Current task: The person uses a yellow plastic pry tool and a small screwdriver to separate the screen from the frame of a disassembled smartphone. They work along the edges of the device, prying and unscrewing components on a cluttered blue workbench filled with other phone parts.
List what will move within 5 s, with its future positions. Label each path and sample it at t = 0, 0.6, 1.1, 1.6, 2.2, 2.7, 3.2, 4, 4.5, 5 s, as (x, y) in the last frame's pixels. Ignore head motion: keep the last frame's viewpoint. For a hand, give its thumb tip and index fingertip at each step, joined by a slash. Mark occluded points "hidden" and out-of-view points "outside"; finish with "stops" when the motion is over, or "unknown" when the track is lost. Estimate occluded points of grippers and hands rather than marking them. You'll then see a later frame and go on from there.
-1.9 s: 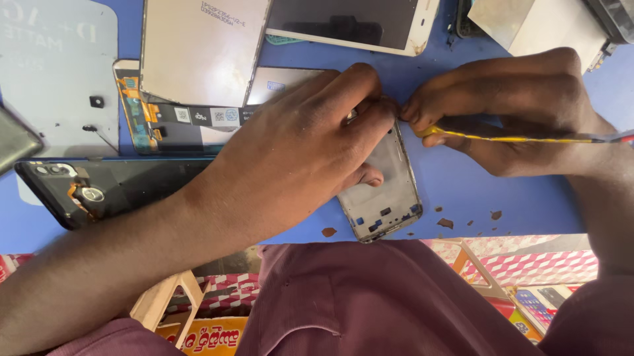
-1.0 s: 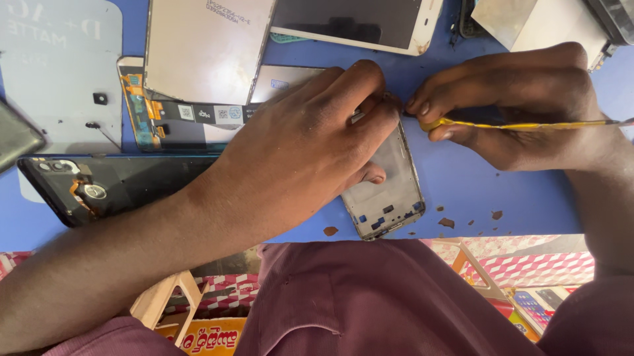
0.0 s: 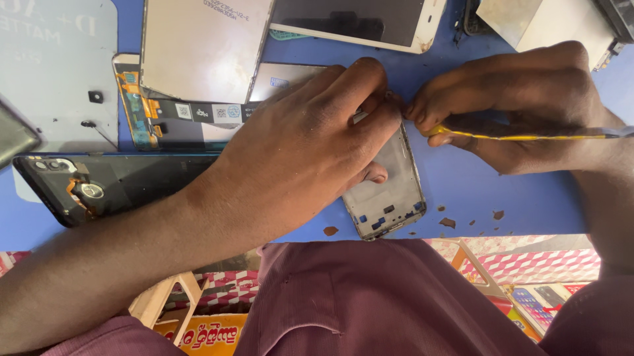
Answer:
flattened yellow and white glue tube: (525, 134) (527, 125) (529, 131) (530, 127) (531, 126) (534, 121) (529, 126) (526, 126) (523, 133) (523, 138)
right hand: (437, 130)/(429, 109) (430, 134)/(431, 109) (437, 136)/(436, 114) (430, 137)/(432, 110) (431, 140)/(434, 115) (437, 130)/(437, 105) (434, 132)/(438, 107) (432, 131)/(434, 107) (434, 137)/(435, 116) (437, 135)/(434, 122)

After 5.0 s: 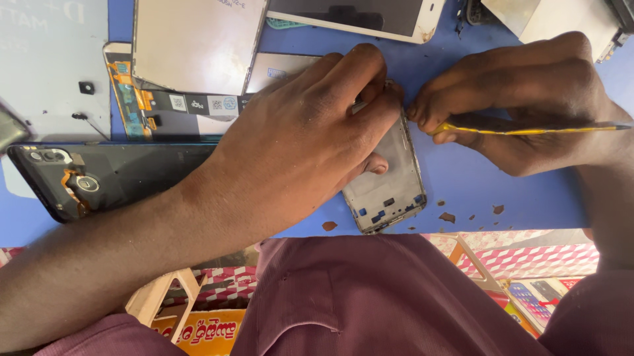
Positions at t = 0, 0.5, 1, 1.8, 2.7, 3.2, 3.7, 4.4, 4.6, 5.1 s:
right hand: (439, 128)/(435, 114) (433, 116)/(435, 105) (432, 131)/(438, 118) (431, 130)/(436, 115) (432, 120)/(437, 109) (433, 133)/(435, 117) (429, 131)/(432, 118) (433, 136)/(437, 118) (437, 132)/(440, 116) (431, 135)/(437, 117)

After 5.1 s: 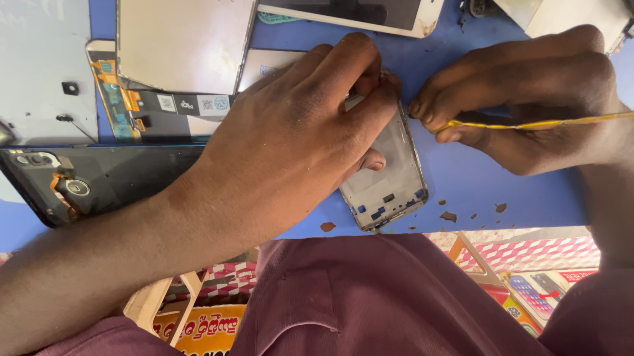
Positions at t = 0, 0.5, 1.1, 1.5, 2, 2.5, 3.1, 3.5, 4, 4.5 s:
flattened yellow and white glue tube: (535, 125) (530, 129) (530, 132) (529, 134) (530, 133) (531, 133) (528, 136) (532, 135) (532, 139) (526, 138)
right hand: (431, 133)/(437, 114) (432, 130)/(436, 117) (431, 134)/(435, 118) (436, 138)/(436, 121) (435, 136)/(438, 120) (432, 139)/(436, 122) (431, 140)/(436, 125) (437, 140)/(438, 126) (439, 144)/(436, 128) (429, 139)/(431, 126)

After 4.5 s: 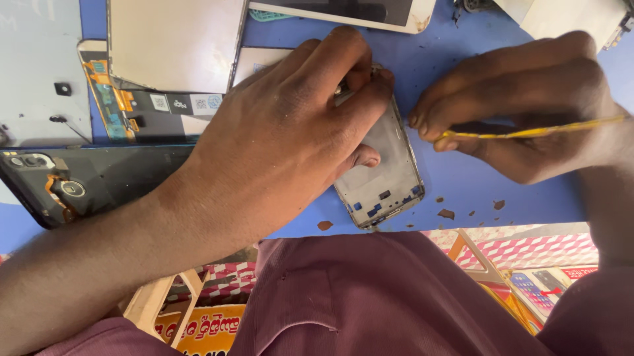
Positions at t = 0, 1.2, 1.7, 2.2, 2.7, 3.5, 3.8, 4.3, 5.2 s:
flattened yellow and white glue tube: (532, 132) outside outside outside stops
gray metal smartphone frame: (377, 147) (417, 198) (359, 129) outside (434, 68) outside outside outside (517, 65)
left hand: (377, 163)/(375, 93) (409, 200)/(414, 127) (356, 120)/(354, 46) outside outside outside outside outside (455, 147)/(537, 11)
right hand: (430, 134)/(432, 120) outside unknown

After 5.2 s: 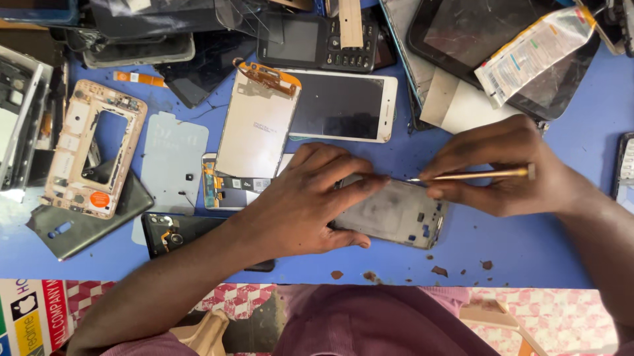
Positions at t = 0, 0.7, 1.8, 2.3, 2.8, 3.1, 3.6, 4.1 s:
small copper-colored screwdriver: (474, 175) (465, 181) (459, 174) (461, 177) (457, 176) stops
left hand: (363, 254)/(383, 186) (367, 243)/(372, 197) (360, 237)/(376, 196) stops
right hand: (440, 195)/(435, 179) (434, 196)/(421, 187) (429, 199)/(429, 185) (433, 200)/(434, 186) (428, 197)/(431, 185) (427, 197)/(433, 184) (422, 195)/(425, 181) (426, 197)/(431, 185)

